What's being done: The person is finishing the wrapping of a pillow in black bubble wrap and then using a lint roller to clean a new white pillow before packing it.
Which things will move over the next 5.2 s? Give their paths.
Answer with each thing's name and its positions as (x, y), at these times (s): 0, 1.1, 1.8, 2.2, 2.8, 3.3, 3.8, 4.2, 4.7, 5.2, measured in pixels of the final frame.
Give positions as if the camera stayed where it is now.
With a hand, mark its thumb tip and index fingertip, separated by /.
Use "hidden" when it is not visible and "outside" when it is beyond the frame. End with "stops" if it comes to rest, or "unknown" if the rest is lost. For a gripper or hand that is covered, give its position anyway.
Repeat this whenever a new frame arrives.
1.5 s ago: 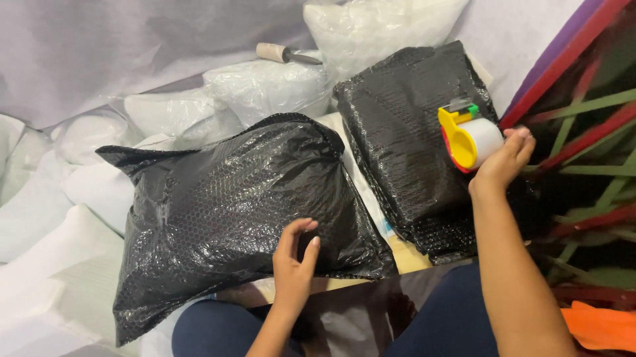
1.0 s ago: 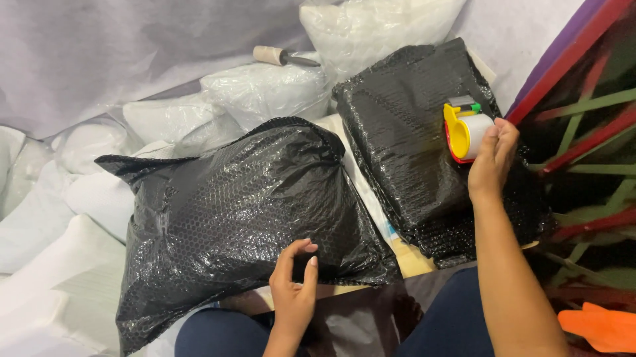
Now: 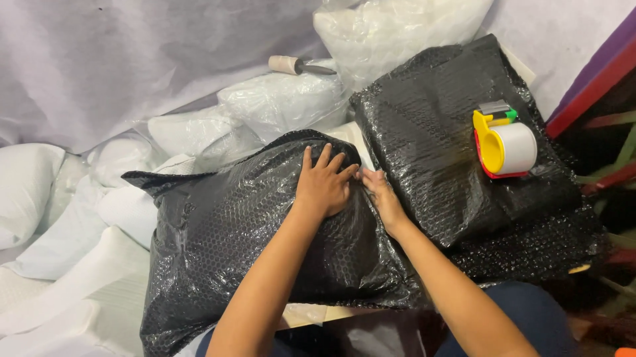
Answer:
pillow wrapped in black bubble wrap: (270, 234) (268, 236) (260, 238) (260, 238) (260, 238) (260, 238) (260, 238) (264, 233) (256, 235) (257, 232)
strip of clear tape: hidden hidden (366, 221) (364, 247) (376, 279) (386, 270) (446, 275) (398, 269) (380, 242) (380, 238)
left hand: (344, 183)/(352, 167) (351, 188)/(351, 175) (368, 226)/(370, 225) (356, 239)/(359, 240) (362, 272)/(355, 252) (373, 266)/(376, 265) (352, 257)/(358, 240) (359, 259)/(364, 244) (370, 276)/(360, 249) (363, 255)/(356, 248)
right hand: (383, 169)/(365, 167) (366, 181)/(359, 170) (374, 224)/(372, 186) (420, 296)/(385, 226) (383, 276)/(384, 270) (396, 284)/(412, 245) (452, 286)/(455, 270) (403, 275)/(409, 260) (378, 246)/(396, 224) (380, 242)/(399, 231)

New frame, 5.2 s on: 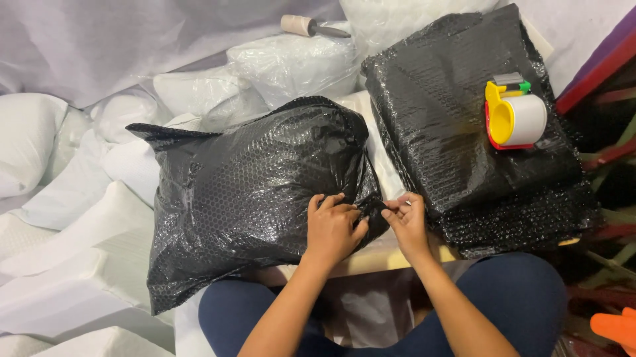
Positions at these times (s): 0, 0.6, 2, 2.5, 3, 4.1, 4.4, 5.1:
pillow wrapped in black bubble wrap: (262, 192) (265, 188) (260, 188) (262, 188) (262, 190) (265, 192) (252, 193) (239, 203)
strip of clear tape: (383, 206) (367, 202) (357, 194) (357, 192) (356, 191) (363, 192) hidden hidden
left hand: (366, 219)/(359, 213) (361, 219)/(355, 200) (353, 213)/(352, 196) (354, 213)/(350, 194) (354, 213)/(353, 192) (357, 215)/(352, 194) (358, 206)/(352, 184) (171, 271)/(157, 271)
right hand: (383, 210)/(401, 200) (368, 204)/(390, 193) (366, 198)/(366, 197) (364, 200)/(366, 196) (364, 199)/(366, 196) (375, 191)/(373, 182) (353, 236)/(358, 197) (370, 212)/(359, 191)

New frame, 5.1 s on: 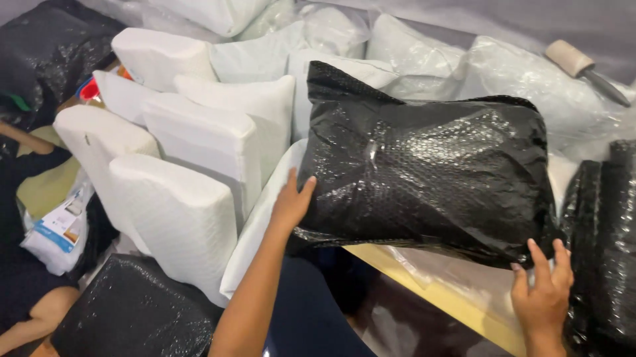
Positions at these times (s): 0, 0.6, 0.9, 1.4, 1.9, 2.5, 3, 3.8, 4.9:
pillow wrapped in black bubble wrap: (425, 174) (406, 204) (397, 203) (378, 188) (376, 184) (379, 181) (373, 181) (381, 180) (398, 183)
left hand: (312, 182)/(292, 170) (290, 217)/(287, 209) (280, 157)/(265, 144) (297, 163)/(285, 152) (291, 166)/(296, 176) (294, 173)/(299, 182) (291, 175)/(296, 179) (299, 180)/(300, 183) (310, 187)/(299, 176)
right hand: (519, 270)/(531, 245) (385, 181)/(382, 160) (292, 144)/(284, 110) (287, 156)/(282, 160) (311, 171)/(304, 177) (308, 178)/(311, 183) (306, 178)/(304, 180) (311, 193)/(310, 187) (312, 203)/(313, 190)

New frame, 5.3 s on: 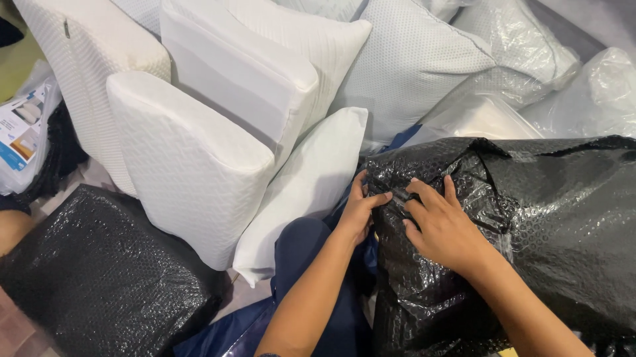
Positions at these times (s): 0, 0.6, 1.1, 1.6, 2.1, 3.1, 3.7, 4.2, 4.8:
pillow wrapped in black bubble wrap: (529, 240) (529, 236) (532, 239) (533, 237) (530, 238) (559, 250) (597, 285) (557, 253) (518, 236)
left hand: (393, 195)/(368, 172) (398, 188)/(371, 168) (400, 190)/(374, 167) (395, 191)/(378, 166) (395, 190)/(374, 170) (372, 267)/(390, 259) outside/(401, 326) (382, 297)/(396, 295) (341, 280)/(371, 227)
right hand: (408, 221)/(409, 206) (401, 221)/(410, 209) (430, 203)/(431, 188) (403, 217)/(402, 197) (405, 215)/(405, 202) (544, 311)/(573, 301) (514, 333)/(529, 313) outside outside

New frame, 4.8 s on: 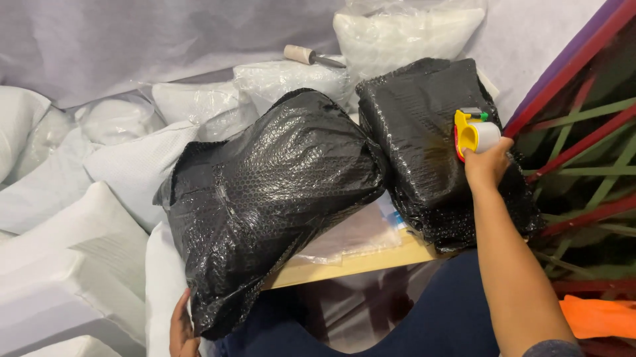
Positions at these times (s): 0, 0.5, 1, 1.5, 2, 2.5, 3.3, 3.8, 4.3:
yellow and red tape dispenser: (476, 135) (416, 196) (329, 295) (316, 323) (314, 328) (311, 332) (310, 335) (306, 337) (297, 338)
left hand: (201, 351)/(191, 296) (333, 259)/(323, 228) (319, 280)/(323, 255) (313, 298)/(321, 281) (313, 303)/(320, 289) (314, 312)/(324, 295) (316, 311)/(327, 298) (319, 319)/(323, 309) (308, 324)/(310, 312)
right hand: (468, 151)/(497, 144) (408, 231)/(440, 215) (363, 275)/(361, 248) (332, 293)/(331, 288) (333, 292)/(336, 291) (334, 293)/(335, 295) (335, 296)/(336, 299) (328, 296)/(331, 302) (320, 310)/(319, 309)

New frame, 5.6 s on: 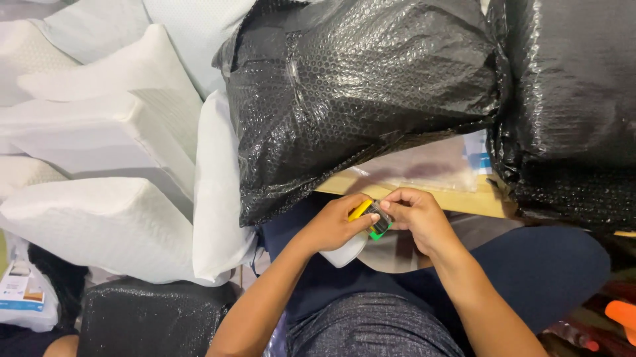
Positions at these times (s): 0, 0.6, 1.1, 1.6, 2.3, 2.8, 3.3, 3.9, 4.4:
yellow and red tape dispenser: (354, 232) (360, 206) (399, 211) (437, 196) (598, 148) outside hidden hidden hidden
strip of clear tape: (380, 206) hidden hidden hidden hidden hidden hidden (318, 219) (301, 223)
left hand: (372, 221)/(373, 210) (381, 218)/(375, 197) (427, 228)/(426, 197) (419, 161)/(435, 154) (478, 135)/(504, 131) (318, 247)/(323, 239) (323, 240)/(323, 224) (321, 231)/(322, 222) (295, 229)/(291, 223)
right hand: (382, 205)/(383, 205) (382, 198)/(384, 196) (399, 195)/(393, 190) (476, 220)/(467, 194) outside outside (496, 157)/(507, 139) (321, 214)/(323, 191) (309, 219)/(301, 199)

